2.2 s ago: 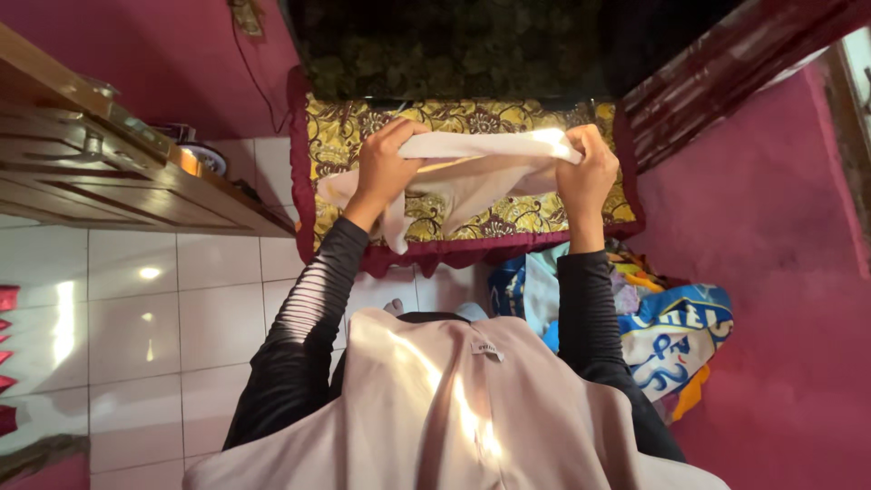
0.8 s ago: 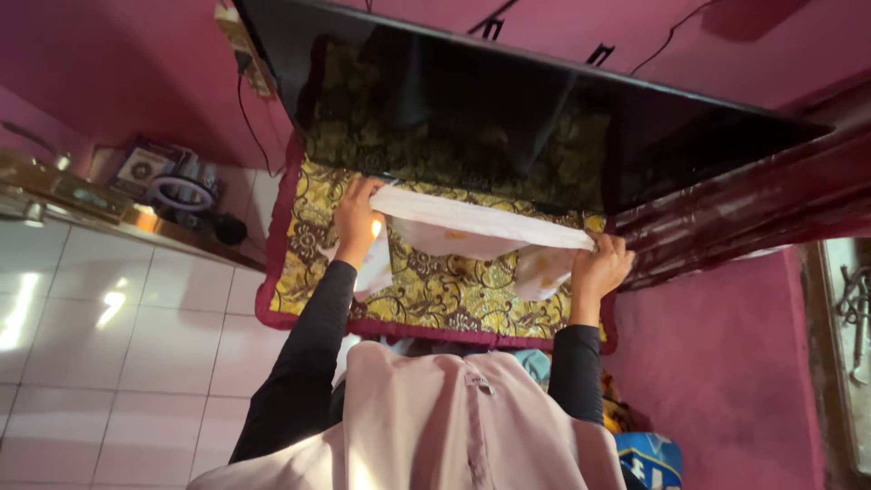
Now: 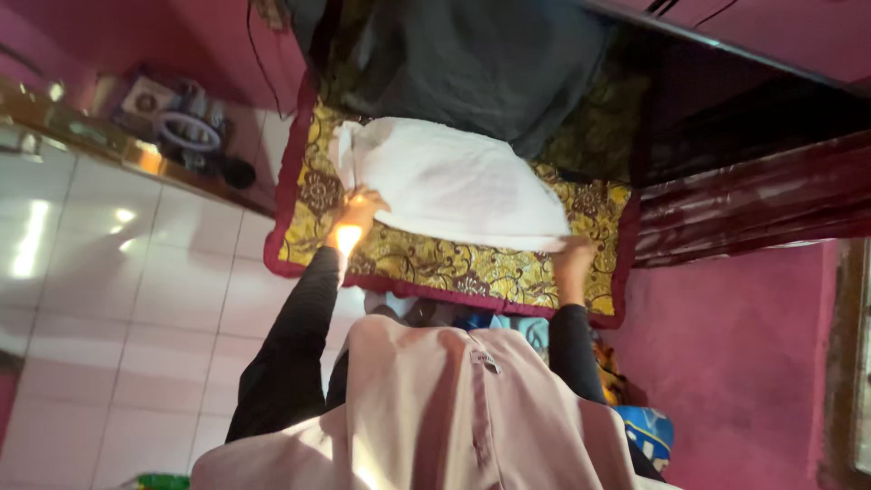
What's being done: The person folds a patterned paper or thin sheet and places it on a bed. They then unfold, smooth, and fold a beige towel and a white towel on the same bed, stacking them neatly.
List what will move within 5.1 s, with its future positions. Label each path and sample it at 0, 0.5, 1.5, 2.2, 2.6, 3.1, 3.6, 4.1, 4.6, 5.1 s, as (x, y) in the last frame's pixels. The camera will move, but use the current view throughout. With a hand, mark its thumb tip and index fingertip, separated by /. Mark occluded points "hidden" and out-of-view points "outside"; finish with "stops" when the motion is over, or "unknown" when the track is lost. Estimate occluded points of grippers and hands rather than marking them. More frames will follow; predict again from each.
white towel with faint print: (456, 184) (429, 201) (445, 197) (462, 196) (415, 209) (380, 206) (370, 205) (399, 195) (408, 199) (408, 199)
left hand: (375, 214)/(389, 209) (362, 249)/(363, 239) (347, 219)/(345, 204) (351, 195)/(341, 186) (300, 221)/(295, 220) (274, 252)/(261, 251) (247, 261)/(236, 265) (321, 264)/(318, 243) (336, 256)/(335, 234) (387, 244)/(388, 221)
right hand: (563, 240)/(561, 232) (448, 224)/(443, 212) (356, 173)/(350, 160) (354, 151)/(349, 142) (339, 122)/(328, 116) (304, 100)/(297, 99) (295, 88)/(291, 78) (331, 203)/(323, 176) (353, 200)/(348, 172) (418, 216)/(421, 194)

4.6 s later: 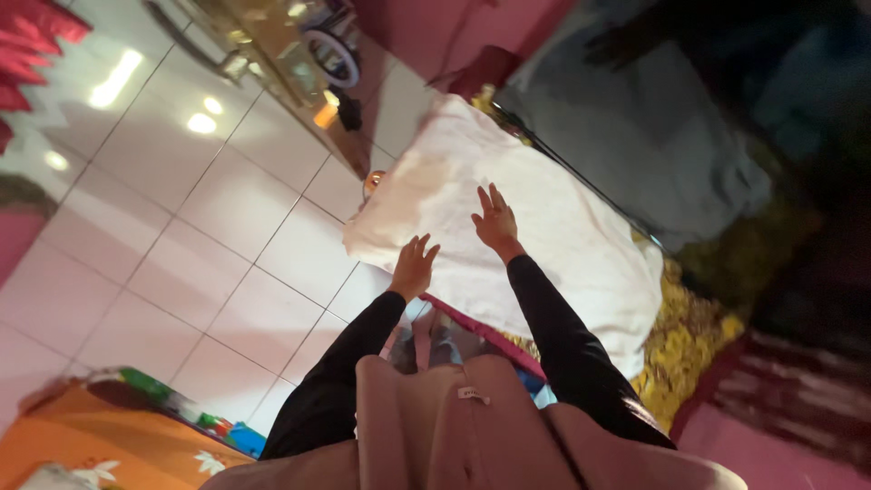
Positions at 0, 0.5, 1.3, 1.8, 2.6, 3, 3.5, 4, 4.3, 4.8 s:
white towel with faint print: (517, 231) (517, 231) (529, 245) (500, 218) (486, 220) (480, 220) (504, 259) (511, 265) (532, 274) (540, 288)
left hand: (428, 266)/(438, 244) (498, 288)/(511, 267) (650, 357)/(672, 350) (632, 309)/(646, 313) (612, 312)/(623, 307) (605, 308)/(608, 303) (622, 309)/(623, 308) (677, 295)/(670, 281) (708, 295)/(708, 291) (728, 331)/(723, 328)
right hand: (472, 215)/(480, 185) (540, 272)/(555, 250) (645, 371)/(665, 362) (614, 351)/(630, 347) (599, 359)/(609, 357) (604, 374)/(612, 375) (635, 409)/(638, 410) (654, 448)/(658, 451) (648, 476)/(655, 480) outside

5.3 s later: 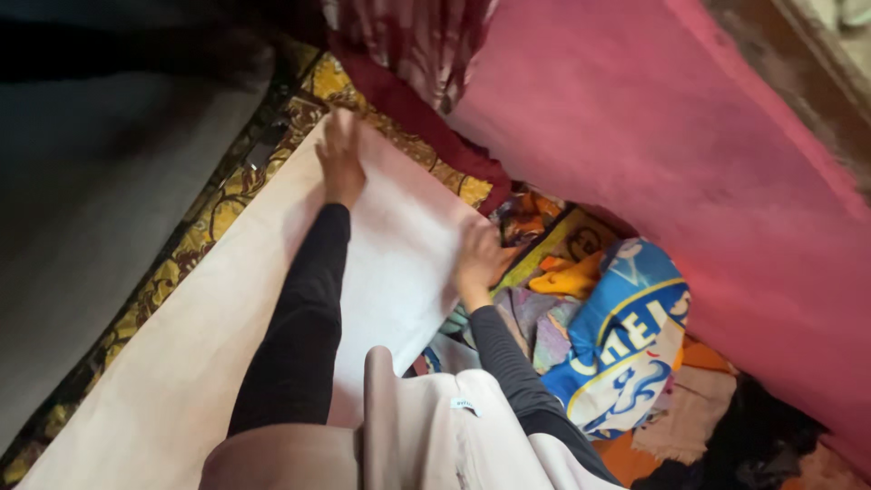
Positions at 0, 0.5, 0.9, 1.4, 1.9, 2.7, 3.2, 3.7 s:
white towel with faint print: (265, 333) (244, 337) (255, 352) (240, 353) (267, 352) (262, 356) (260, 354) (241, 364)
left hand: (349, 160)/(353, 125) (333, 214)/(319, 188) (275, 194)/(271, 172) (262, 215)/(257, 195) (245, 268)/(228, 259) (197, 355)/(166, 347) (221, 417)/(188, 415) (203, 447)/(168, 450)
right hand: (464, 251)/(474, 224) (374, 222)/(371, 189) (323, 161)/(317, 144) (304, 180)/(284, 156) (260, 245)/(241, 235) (255, 303)/(230, 282) (253, 367)/(221, 352) (215, 414)/(174, 402)

